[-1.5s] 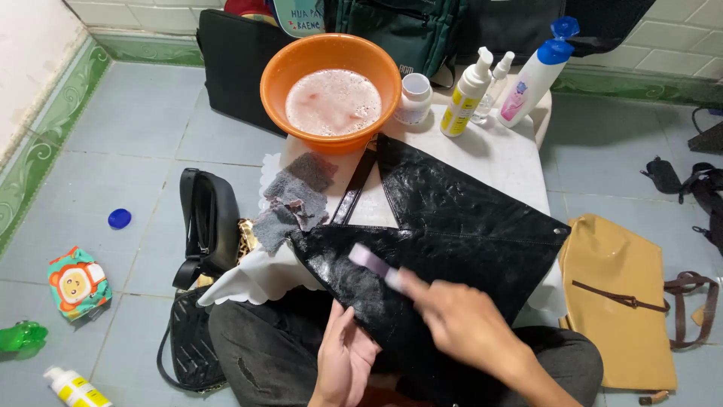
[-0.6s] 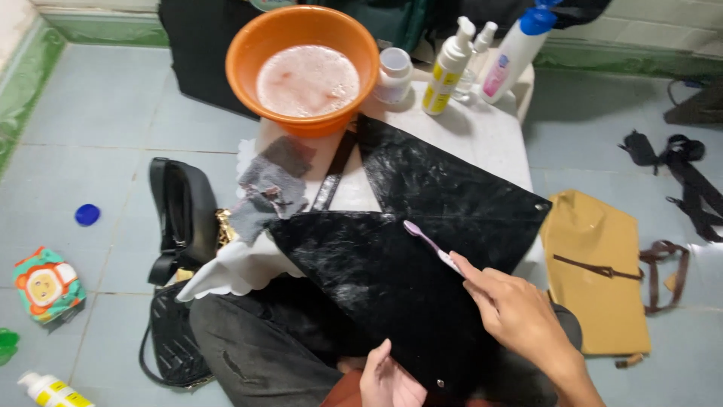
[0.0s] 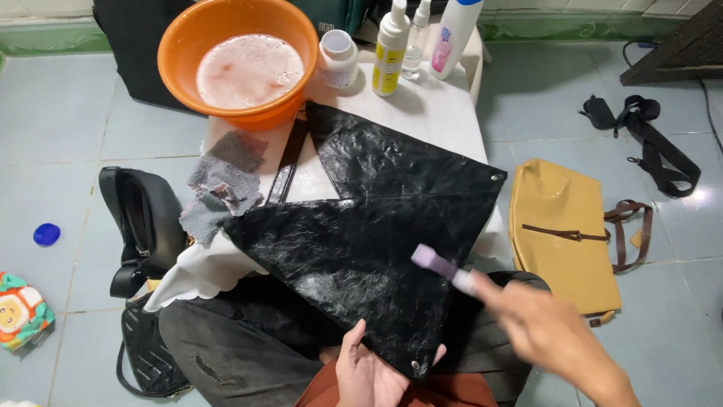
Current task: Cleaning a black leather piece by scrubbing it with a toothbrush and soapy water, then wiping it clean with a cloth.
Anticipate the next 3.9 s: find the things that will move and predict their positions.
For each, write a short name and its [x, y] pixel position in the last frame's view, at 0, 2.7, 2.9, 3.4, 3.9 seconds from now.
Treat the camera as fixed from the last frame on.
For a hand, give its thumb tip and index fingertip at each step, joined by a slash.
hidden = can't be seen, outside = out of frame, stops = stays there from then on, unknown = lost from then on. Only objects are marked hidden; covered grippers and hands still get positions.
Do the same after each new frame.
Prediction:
purple and white toothbrush: [459, 277] [390, 194] [416, 143] [375, 170] [366, 199]
right hand: [505, 316]/[472, 273] [430, 200]/[398, 183] [439, 181]/[410, 160] [415, 184]/[387, 166] [406, 209]/[380, 190]

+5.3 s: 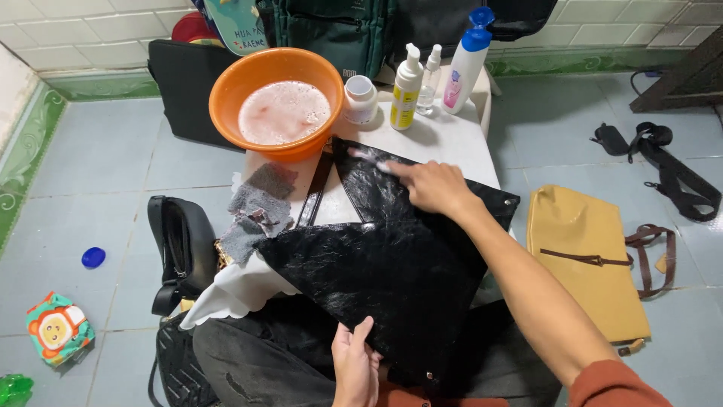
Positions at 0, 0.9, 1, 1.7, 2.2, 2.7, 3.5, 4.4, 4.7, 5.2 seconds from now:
purple and white toothbrush: [382, 165] [391, 205] [404, 164] [406, 227] [411, 216] [457, 189] [453, 228] [487, 240] [543, 225] [559, 251]
black leather piece with V-notch and strap: [398, 254] [398, 247] [397, 246] [396, 248] [396, 248] [397, 251] [397, 253] [415, 239] [420, 235] [440, 222]
left hand: [367, 320]/[372, 313] [375, 316]/[385, 310] [376, 317]/[387, 310] [386, 326]/[385, 312] stops
right hand: [412, 186]/[388, 169] [446, 207]/[399, 195] [445, 196]/[409, 175] [449, 239]/[419, 220] [447, 238]/[418, 219] [486, 228]/[455, 200] [497, 245]/[469, 223] [529, 262]/[502, 241] [558, 259]/[546, 232] [563, 287]/[559, 266]

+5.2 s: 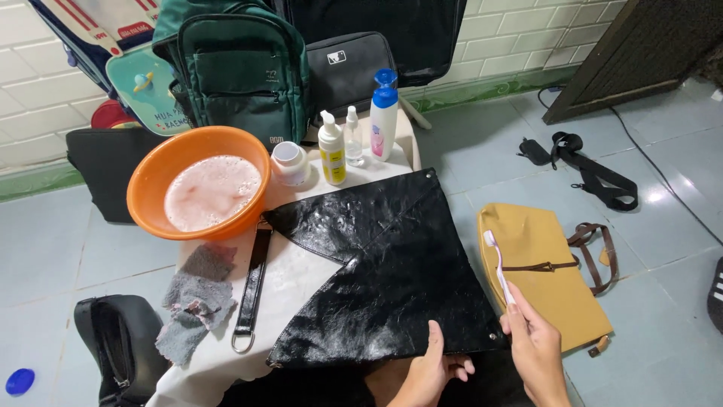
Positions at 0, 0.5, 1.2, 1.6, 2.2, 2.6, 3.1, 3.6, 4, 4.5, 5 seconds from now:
purple and white toothbrush: [500, 274] [495, 270] [492, 258] [424, 243] [349, 251] [428, 197] [390, 209] [411, 203] [377, 209] [408, 202] [414, 187]
left hand: [428, 323]/[470, 345] [332, 345]/[356, 341] [327, 344]/[348, 348] [360, 376]/[372, 370] [295, 243]/[284, 221] [289, 241]/[275, 224] stops
right hand: [512, 310]/[505, 288] [502, 307]/[497, 286] [499, 292]/[496, 270] [434, 272]/[432, 252] [372, 280]/[361, 252] [438, 225]/[433, 198] [403, 233]/[399, 207] [419, 227]/[414, 199] [400, 223]/[387, 199] [418, 229]/[407, 203] [420, 217]/[413, 197]

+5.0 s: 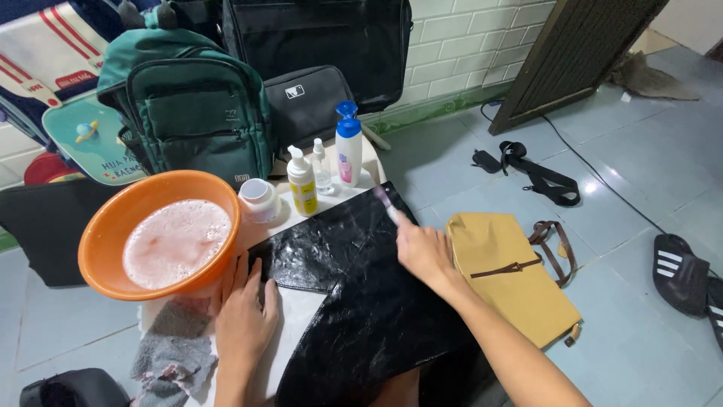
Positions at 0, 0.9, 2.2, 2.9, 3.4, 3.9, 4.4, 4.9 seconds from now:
purple and white toothbrush: [391, 210] [368, 254] [356, 280] [384, 277] [415, 244] [383, 331] [381, 306] [384, 331]
right hand: [401, 239]/[392, 220] [397, 265]/[376, 243] [393, 289]/[372, 272] [419, 293]/[398, 271] [430, 280]/[414, 254] [425, 352]/[398, 318] [410, 356]/[392, 308] [416, 373]/[399, 328]

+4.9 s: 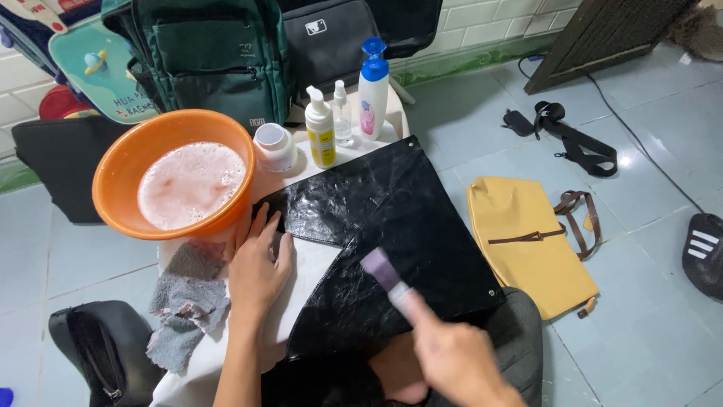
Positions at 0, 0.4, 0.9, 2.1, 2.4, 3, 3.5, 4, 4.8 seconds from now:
purple and white toothbrush: [396, 291] [450, 269] [407, 313] [420, 239] [384, 207] [291, 220] [304, 212] [293, 223] [353, 230]
left hand: [287, 239]/[276, 218] [290, 240]/[278, 219] [290, 240]/[279, 217] [286, 238]/[278, 219] [287, 237]/[274, 222] [273, 234]/[274, 237] [270, 234]/[273, 238] stops
right hand: [426, 334]/[412, 289] [459, 325]/[454, 281] [432, 360]/[423, 315] [434, 278]/[426, 253] [401, 238]/[392, 217] [307, 254]/[296, 231] [318, 247]/[304, 227] [313, 254]/[301, 234] [386, 243]/[376, 227]

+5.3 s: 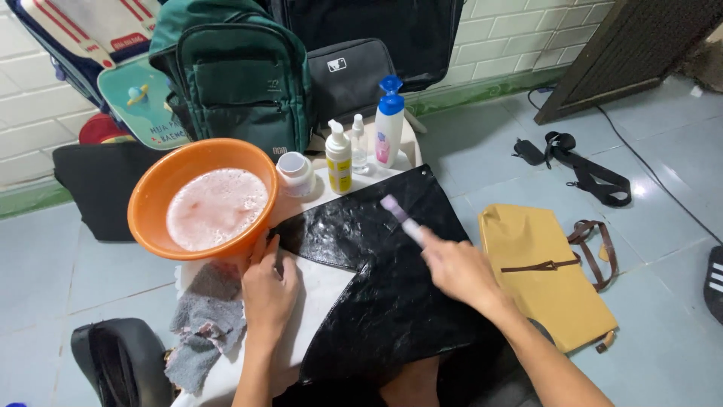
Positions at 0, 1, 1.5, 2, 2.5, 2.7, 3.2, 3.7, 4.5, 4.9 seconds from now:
purple and white toothbrush: [409, 225] [371, 255] [411, 228] [361, 245] [328, 273] [376, 237] [416, 272] [444, 267] [439, 272] [474, 278]
left hand: [286, 259]/[279, 251] [286, 259]/[276, 246] [288, 254]/[290, 263] [286, 255]/[287, 261] [284, 259]/[282, 250] [284, 260]/[280, 249] [286, 257]/[281, 240] [291, 258]/[287, 249] [294, 258]/[296, 253] [294, 260]/[287, 243]
right hand: [432, 253]/[418, 233] [406, 273]/[388, 252] [421, 269]/[411, 246] [384, 272]/[375, 257] [361, 293]/[345, 270] [396, 273]/[381, 245] [446, 301]/[435, 274] [462, 311]/[453, 279] [465, 303]/[448, 278] [477, 333]/[477, 294]

